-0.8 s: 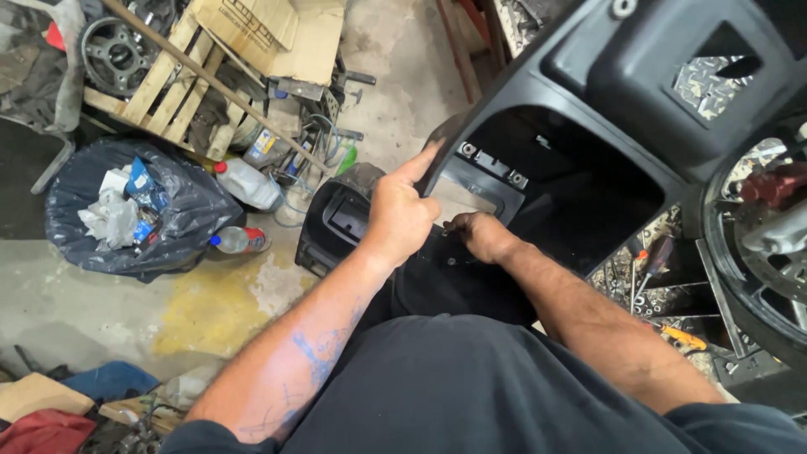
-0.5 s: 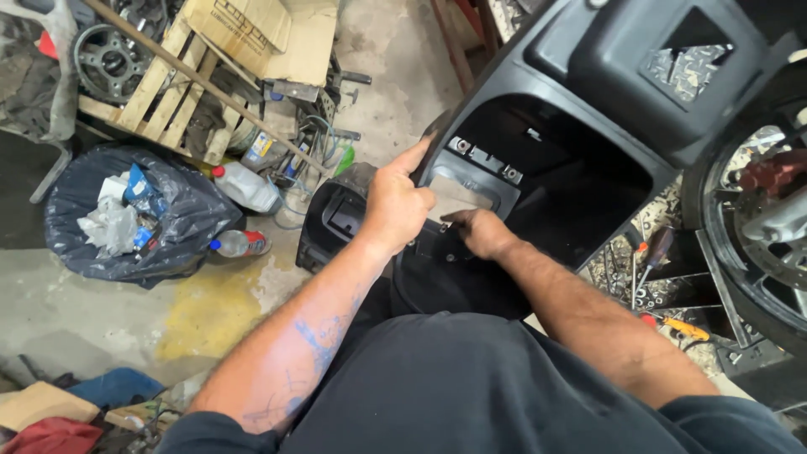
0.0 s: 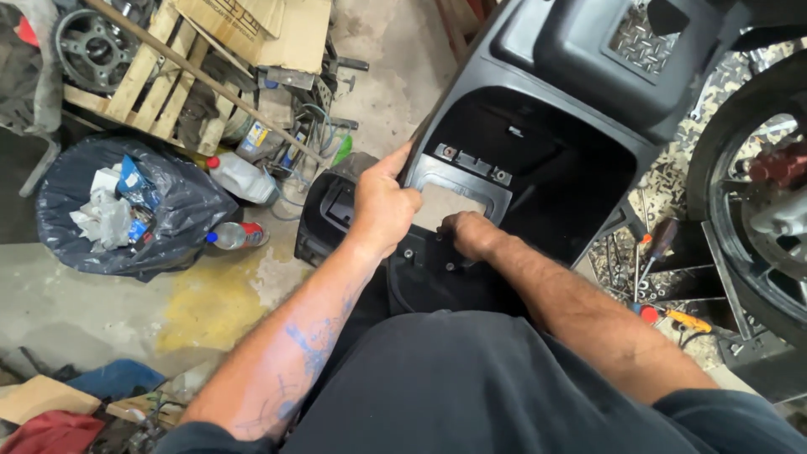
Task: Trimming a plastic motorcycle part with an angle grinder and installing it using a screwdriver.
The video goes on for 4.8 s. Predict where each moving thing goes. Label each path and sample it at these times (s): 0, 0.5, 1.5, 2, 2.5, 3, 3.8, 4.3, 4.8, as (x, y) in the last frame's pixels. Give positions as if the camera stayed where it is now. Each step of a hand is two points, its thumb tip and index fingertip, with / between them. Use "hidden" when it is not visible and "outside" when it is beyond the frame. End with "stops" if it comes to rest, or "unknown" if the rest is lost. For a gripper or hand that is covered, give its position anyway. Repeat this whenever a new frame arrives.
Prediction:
black plastic motorcycle storage box: (559, 125) (561, 115) (566, 108) (565, 105) (575, 107) (569, 118) (572, 124) (577, 124) (580, 125)
left hand: (419, 200)/(424, 139) (422, 194)/(427, 138) (416, 179)/(417, 118) (412, 181)/(411, 118) (415, 186)/(413, 120) (415, 195)/(413, 130) (420, 198)/(416, 133) stops
right hand: (456, 235)/(441, 232) (466, 227)/(452, 217) (467, 177)/(466, 175) (463, 175)/(469, 170) (461, 174)/(463, 172) (464, 175)/(465, 177) stops

